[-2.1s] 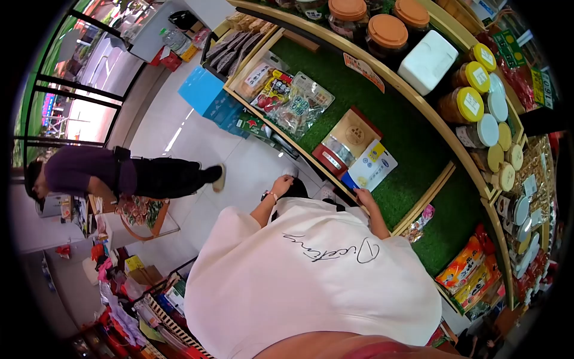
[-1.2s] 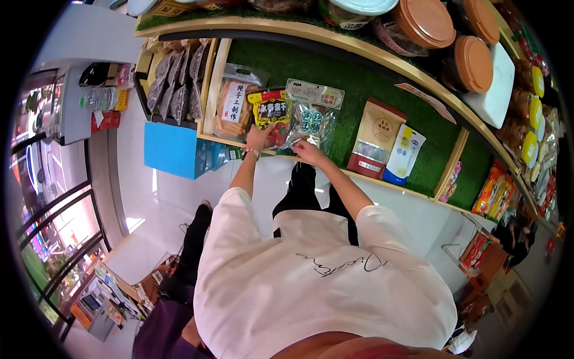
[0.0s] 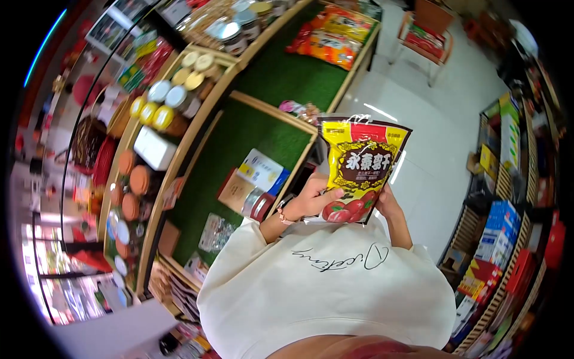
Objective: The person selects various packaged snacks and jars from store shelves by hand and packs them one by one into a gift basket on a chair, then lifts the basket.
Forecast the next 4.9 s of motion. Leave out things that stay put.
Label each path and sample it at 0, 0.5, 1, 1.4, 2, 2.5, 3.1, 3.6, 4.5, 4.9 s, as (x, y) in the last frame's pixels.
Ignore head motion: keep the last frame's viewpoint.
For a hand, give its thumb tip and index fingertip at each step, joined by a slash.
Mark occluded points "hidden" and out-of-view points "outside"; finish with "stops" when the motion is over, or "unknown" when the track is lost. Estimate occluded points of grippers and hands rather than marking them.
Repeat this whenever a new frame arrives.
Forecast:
yellow dried plum bag: (361, 168) (441, 139) (438, 75) (442, 44) (454, 27) (445, 17) outside outside (437, 29) (438, 38)
left hand: (343, 193)/(347, 191) (418, 162)/(412, 141) (429, 98)/(428, 86) (435, 58)/(434, 55) (447, 35)/(446, 34) (442, 24)/(440, 24) (429, 3)/(429, 3) (425, 1)/(425, 2) (437, 30)/(436, 33) (438, 40)/(436, 42)
right hand: (371, 195)/(365, 172) (433, 157)/(435, 146) (438, 90)/(441, 84) (442, 54)/(445, 52) (454, 32)/(455, 32) (447, 21)/(448, 21) outside/(434, 1) outside (440, 30)/(440, 33) (443, 38)/(443, 40)

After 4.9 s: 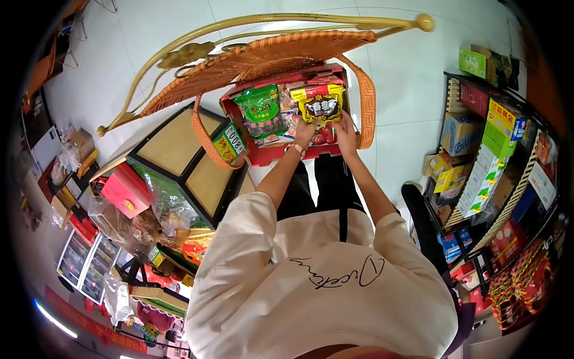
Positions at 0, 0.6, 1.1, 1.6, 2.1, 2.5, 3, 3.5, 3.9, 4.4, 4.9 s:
green snack bag: (261, 109) (261, 111) (265, 127) (261, 126) (262, 132) (271, 123) (265, 119) (264, 119) (264, 128) stops
left hand: (320, 117)/(317, 114) (260, 118)/(244, 118) (264, 132)/(263, 131) (261, 132)/(259, 129) (259, 139)/(256, 136) (264, 124)/(261, 124) (280, 132)/(267, 120) (280, 135)/(265, 123) (287, 195)/(287, 191) (326, 261)/(327, 257) (330, 259)/(331, 255)
right hand: (334, 122)/(338, 111) (304, 115)/(302, 97) (304, 116)/(302, 98) (290, 135)/(291, 132) (289, 139)/(288, 131) (290, 142)/(288, 136) (281, 136)/(266, 113) (287, 138)/(274, 124) (325, 157)/(325, 141) (333, 198)/(339, 184) (292, 215)/(296, 203)

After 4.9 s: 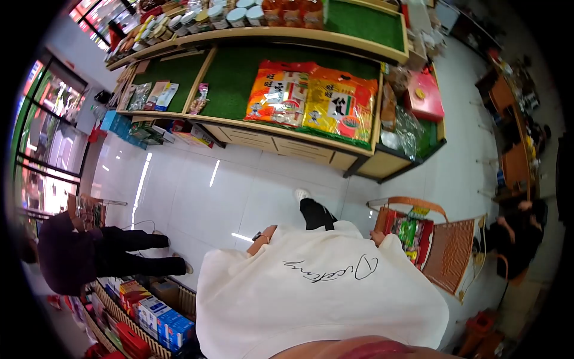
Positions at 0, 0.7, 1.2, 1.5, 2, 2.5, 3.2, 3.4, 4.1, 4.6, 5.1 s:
clear jar with gold lid and tan label: hidden hidden (161, 36) (161, 36) (161, 36) (161, 36) (162, 35) (154, 37) (144, 65) (152, 79) (165, 122)
left hand: (275, 228)/(274, 229) (246, 190)/(246, 192) (219, 211)/(220, 213) (188, 190)/(191, 191) (168, 132)/(171, 132) (149, 65)/(148, 61) (150, 37)/(149, 29) (141, 40)/(139, 33) (126, 60)/(131, 56) (134, 65)/(139, 63) (136, 105)/(148, 91)
right hand: (368, 228)/(369, 232) (319, 162)/(322, 164) (269, 150)/(273, 151) (223, 137)/(228, 138) (190, 119)/(193, 118) (157, 72)/(157, 69) (152, 29)/(154, 26) (149, 33)/(151, 29) (129, 58)/(137, 54) (131, 80)/(138, 77) (146, 129)/(155, 119)

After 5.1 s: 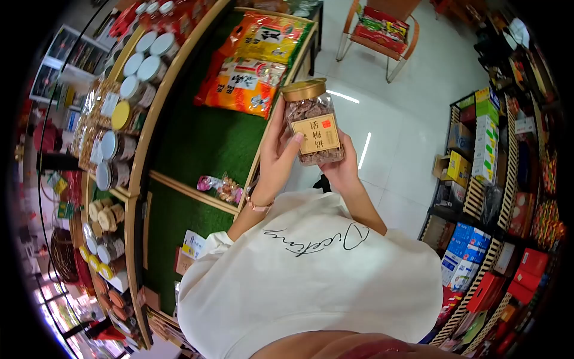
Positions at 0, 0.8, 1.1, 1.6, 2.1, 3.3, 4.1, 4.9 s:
clear jar with gold lid and tan label: (313, 123) (394, 67) (389, 16) (388, 7) outside (374, 17) stops
left hand: (301, 135)/(281, 99) (392, 58)/(385, 42) (394, 14)/outside (391, 8)/outside outside (373, 15)/(371, 17) (374, 12)/(373, 16) (391, 20)/(390, 22)
right hand: (341, 129)/(320, 121) (403, 69)/(408, 68) (396, 18)/(402, 16) (393, 5)/(400, 4) outside (381, 18)/(382, 20) (380, 20)/(380, 22) (414, 45)/(415, 49)

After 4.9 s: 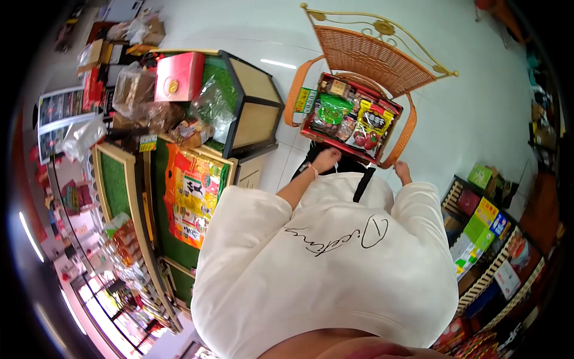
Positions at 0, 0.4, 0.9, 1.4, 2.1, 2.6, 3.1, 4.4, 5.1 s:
left hand: (338, 155)/(339, 153) (296, 187)/(297, 187) (270, 221)/(270, 218) (276, 256)/(278, 253) (262, 274)/(266, 271) (255, 283)/(258, 280) (262, 291)/(266, 289) (252, 315)/(254, 313) (248, 328)/(250, 326)
right hand: (391, 161)/(392, 164) (359, 160)/(361, 160) (305, 136)/(307, 136) (262, 187)/(266, 183) (236, 217)/(238, 212) (220, 258)/(219, 256) (218, 259)/(217, 256) (219, 301)/(219, 299) (220, 301)/(220, 297)

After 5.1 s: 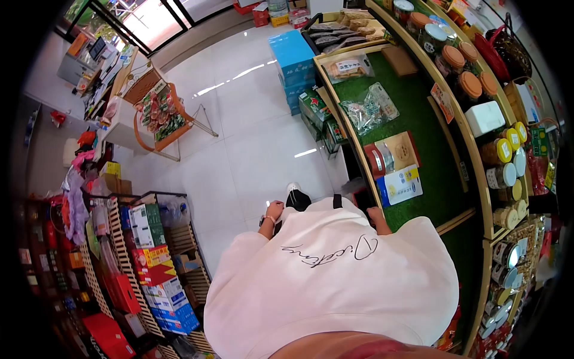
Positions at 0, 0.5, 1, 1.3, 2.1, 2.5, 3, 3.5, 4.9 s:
kraft paper pouch with red trim: (391, 154) (391, 154) (391, 154) (391, 154) (397, 151) (391, 123) (370, 148) (342, 258) outside
left hand: (283, 203)/(283, 204) (269, 184)/(270, 186) (284, 158)/(282, 160) (314, 124)/(314, 128) (386, 145)/(379, 146) (394, 119)/(388, 119) (378, 128)/(373, 118) (368, 232)/(370, 224) outside
right hand: (368, 209)/(370, 209) (343, 175)/(347, 174) (360, 158)/(361, 163) (385, 163)/(385, 169) (385, 156)/(379, 164) (388, 163)/(377, 158) (375, 168)/(374, 150) (323, 270)/(342, 260) outside

